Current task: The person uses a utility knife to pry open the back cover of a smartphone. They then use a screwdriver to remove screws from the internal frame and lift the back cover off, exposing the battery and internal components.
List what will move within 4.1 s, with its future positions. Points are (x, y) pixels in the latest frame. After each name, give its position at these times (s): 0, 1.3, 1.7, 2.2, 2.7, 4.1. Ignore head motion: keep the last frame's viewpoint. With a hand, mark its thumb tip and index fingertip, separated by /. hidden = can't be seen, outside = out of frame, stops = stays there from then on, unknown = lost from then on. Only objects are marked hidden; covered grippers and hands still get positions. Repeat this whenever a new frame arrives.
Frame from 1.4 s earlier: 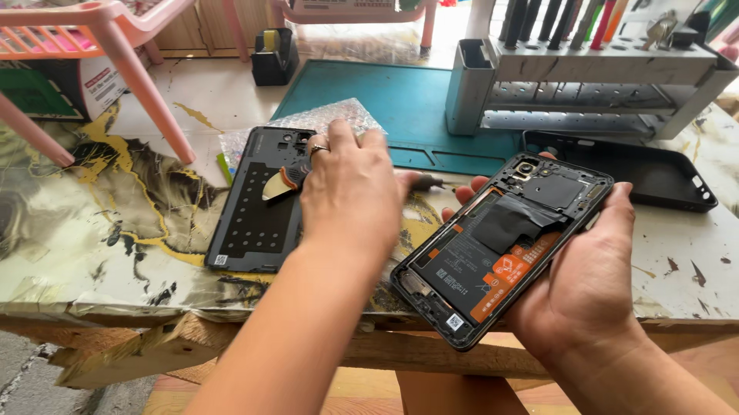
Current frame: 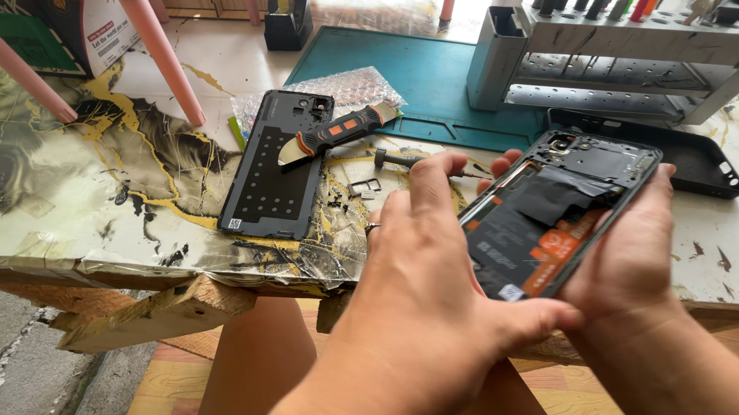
smartphone body with exposed battery: (548, 219) (486, 164) (491, 184) (491, 194) (499, 193) (505, 186)
green-edged phone midframe: (562, 202) (483, 158) (513, 162) (515, 178) (528, 177) (538, 178)
left hand: (562, 304)/(455, 151) (501, 161)/(468, 135) (583, 177)/(422, 146) (602, 238)/(447, 166) (575, 247)/(451, 197) (607, 282)/(438, 169)
right hand: (672, 158)/(545, 133) (591, 237)/(553, 168) (609, 269)/(578, 220) (588, 261)/(563, 238) (592, 255)/(558, 220) (560, 202)/(551, 192)

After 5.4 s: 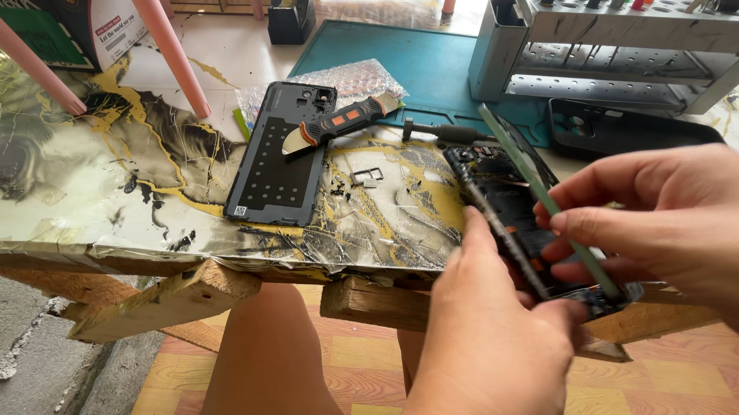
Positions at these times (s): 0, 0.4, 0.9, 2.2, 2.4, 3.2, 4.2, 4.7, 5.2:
smartphone body with exposed battery: (525, 231) (524, 248) stops
green-edged phone midframe: (547, 201) (530, 233) (529, 229) (534, 184) (526, 184) (537, 221) (542, 217) (537, 222) (533, 204)
left hand: (574, 304)/(488, 213) (472, 198)/(462, 195) (467, 195)/(463, 194) (449, 155)/(430, 156) (458, 161)/(456, 168) (460, 191)/(469, 186) (462, 181)/(480, 172) (459, 201)/(476, 191) (485, 138)/(477, 134)
right hand: (559, 219)/(557, 216) (534, 242)/(534, 239) (535, 240)/(535, 242) (543, 197)/(545, 187) (538, 196)/(544, 187) (548, 234)/(556, 224) (553, 233)/(557, 223) (545, 238)/(551, 224) (542, 218)/(544, 209)

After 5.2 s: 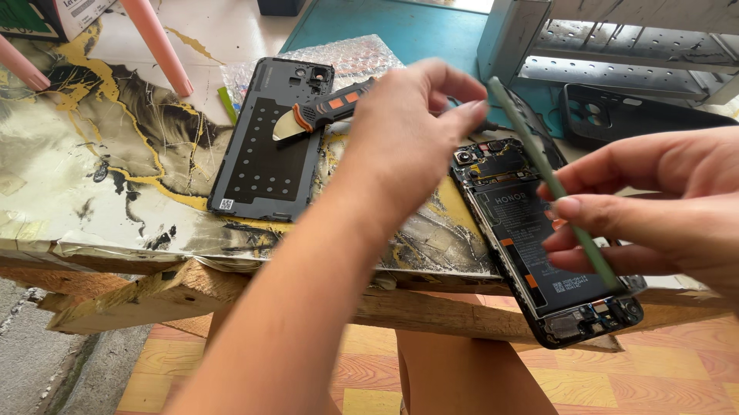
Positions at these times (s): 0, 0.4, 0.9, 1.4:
smartphone body with exposed battery: (538, 240) (538, 240) (538, 240) (523, 234)
green-edged phone midframe: (554, 187) (531, 154) (372, 22) (363, 26)
left hand: (502, 109)/(492, 104) (509, 136)/(495, 158) (385, 16)/(402, 44) (519, 228)/(508, 256)
right hand: (558, 202)/(559, 191) (540, 225)/(541, 203) (513, 282)/(599, 188) (522, 260)/(567, 184)

